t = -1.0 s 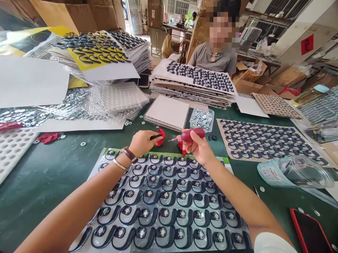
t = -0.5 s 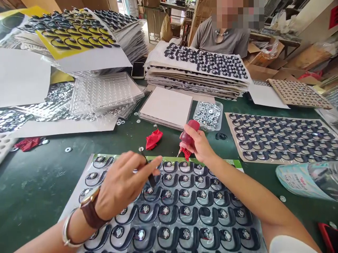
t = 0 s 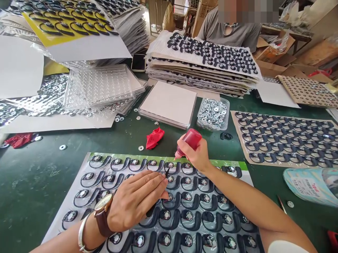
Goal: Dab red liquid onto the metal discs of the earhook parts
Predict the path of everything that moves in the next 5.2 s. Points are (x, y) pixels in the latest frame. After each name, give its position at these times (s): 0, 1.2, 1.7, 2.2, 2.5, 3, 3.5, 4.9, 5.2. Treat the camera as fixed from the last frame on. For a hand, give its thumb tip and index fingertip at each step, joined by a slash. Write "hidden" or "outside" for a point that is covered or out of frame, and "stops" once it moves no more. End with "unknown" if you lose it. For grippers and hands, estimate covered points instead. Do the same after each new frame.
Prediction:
red squeeze bottle: (189, 142) hidden hidden hidden (186, 146) (184, 149) (186, 147) (186, 159) (187, 158)
black tweezers: (164, 180) (167, 182) (167, 179) (165, 177) (159, 178) (151, 167) (155, 203) (167, 194) (167, 195)
left hand: (166, 193)/(170, 184) (169, 193)/(173, 186) (164, 188)/(172, 184) (165, 184)/(171, 181) (163, 178)/(169, 178) (162, 167)/(164, 169) (160, 202)/(166, 196) (167, 215)/(171, 205) (167, 213)/(172, 204)

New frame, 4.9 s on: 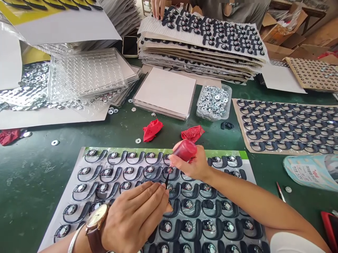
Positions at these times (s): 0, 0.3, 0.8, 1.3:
left hand: (166, 207)/(170, 197) (166, 205)/(170, 197) (162, 201)/(170, 193) (162, 196)/(169, 190)

